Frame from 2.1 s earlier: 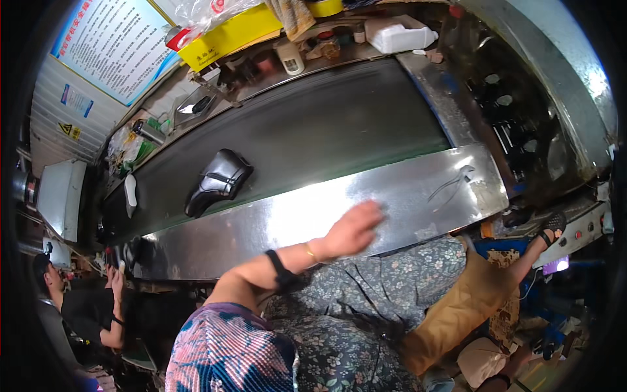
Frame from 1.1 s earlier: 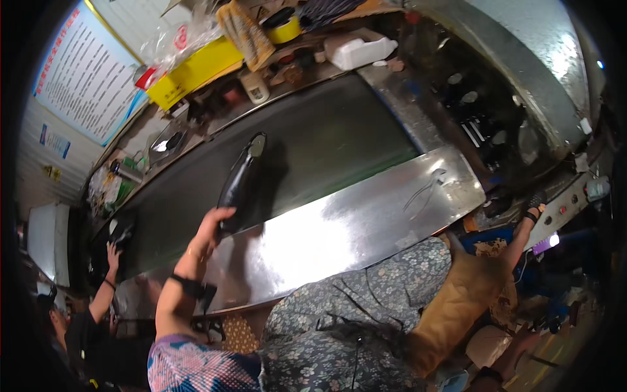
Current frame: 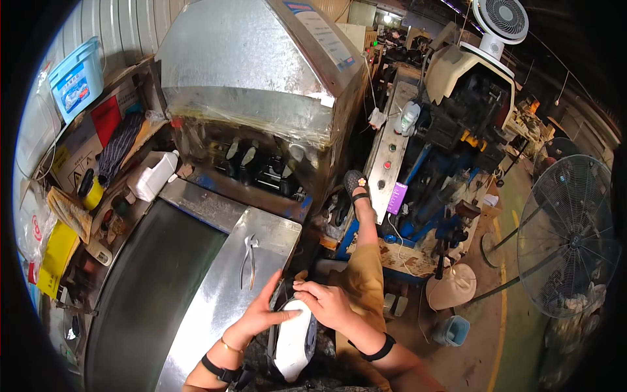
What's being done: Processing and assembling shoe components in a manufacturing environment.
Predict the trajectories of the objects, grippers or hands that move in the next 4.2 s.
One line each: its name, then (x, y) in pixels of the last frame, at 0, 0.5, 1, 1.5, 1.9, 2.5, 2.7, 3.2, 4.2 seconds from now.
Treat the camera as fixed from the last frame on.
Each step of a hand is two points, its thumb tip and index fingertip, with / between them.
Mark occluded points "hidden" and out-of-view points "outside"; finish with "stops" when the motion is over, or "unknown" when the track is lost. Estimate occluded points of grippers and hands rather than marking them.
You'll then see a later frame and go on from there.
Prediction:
black leather ankle boot with white insole: (294, 338) (295, 336) (294, 324) (294, 334) (305, 321) (293, 316) (295, 321) (299, 323) (265, 331)
left hand: (295, 313)/(282, 275) (303, 321)/(288, 284) (296, 299)/(293, 270) (292, 310)/(282, 288) (269, 278)/(286, 275) (268, 308)/(274, 302) (278, 273)/(292, 275) (302, 278)/(310, 273) (276, 267)/(282, 288)
right hand: (295, 298)/(296, 288) (295, 309)/(293, 289) (315, 322)/(309, 319) (304, 320)/(310, 315) (313, 321)/(321, 301) (296, 321)/(316, 298) (300, 328)/(319, 303) (306, 277)/(299, 275) (259, 330)/(260, 290)

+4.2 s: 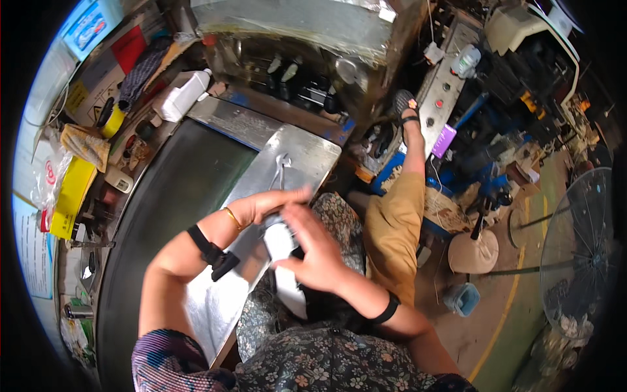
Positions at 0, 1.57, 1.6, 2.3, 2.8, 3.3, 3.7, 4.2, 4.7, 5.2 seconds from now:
black leather ankle boot with white insole: (285, 263) (316, 103) stops
left hand: (308, 191)/(311, 215) (329, 263)/(333, 249) (331, 264)/(335, 250) (329, 267)/(333, 252) (321, 280)/(325, 269) (316, 287)/(320, 277) (316, 282)/(321, 272) (320, 278)/(324, 267) unknown
right hand: (279, 262)/(287, 215) (352, 253)/(353, 252) (348, 257)/(350, 256) (358, 256)/(359, 246) (462, 209)/(482, 209) (465, 217)/(464, 222) (468, 215)/(469, 222) stops

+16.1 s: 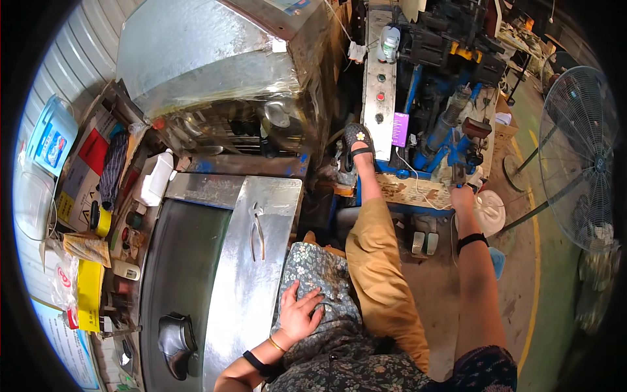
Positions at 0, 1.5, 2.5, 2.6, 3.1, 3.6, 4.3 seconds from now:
black leather ankle boot with white insole: (176, 342) (176, 342) (176, 342) (176, 342) (176, 342) (176, 342) (178, 314)
right hand: (452, 186)/(456, 193) (452, 187)/(457, 193) (452, 185)/(458, 192) (450, 186)/(455, 194) (449, 185)/(454, 193) (458, 187)/(464, 188) (461, 176)/(468, 187)

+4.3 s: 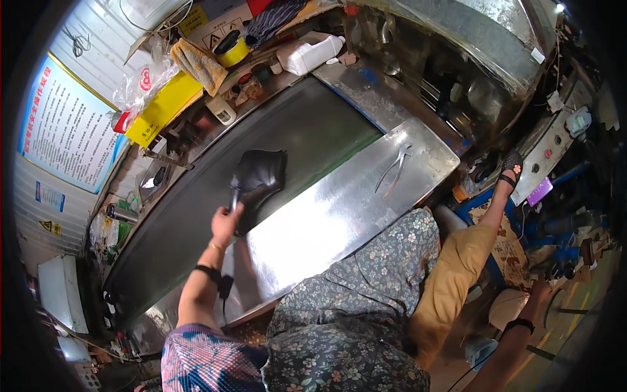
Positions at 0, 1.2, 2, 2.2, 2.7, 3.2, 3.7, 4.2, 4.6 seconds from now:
black leather ankle boot with white insole: (255, 183) (258, 174) (261, 169) (264, 167) (319, 174) (414, 269) (429, 257) stops
left hand: (241, 207)/(231, 211) (268, 204)/(251, 202) (272, 204)/(255, 196) (272, 206)/(254, 191) (287, 252)/(314, 232) (429, 277)/(430, 214) (431, 256)/(435, 214) (424, 239)/(423, 209) (433, 236)/(430, 209)
right hand: (543, 270)/(537, 283) (464, 191)/(469, 172) (398, 190)/(398, 172) (376, 200)/(372, 178) (486, 208)/(483, 180) (425, 253)/(437, 225) (433, 243)/(443, 223) (441, 268)/(432, 260) (434, 249)/(441, 247)

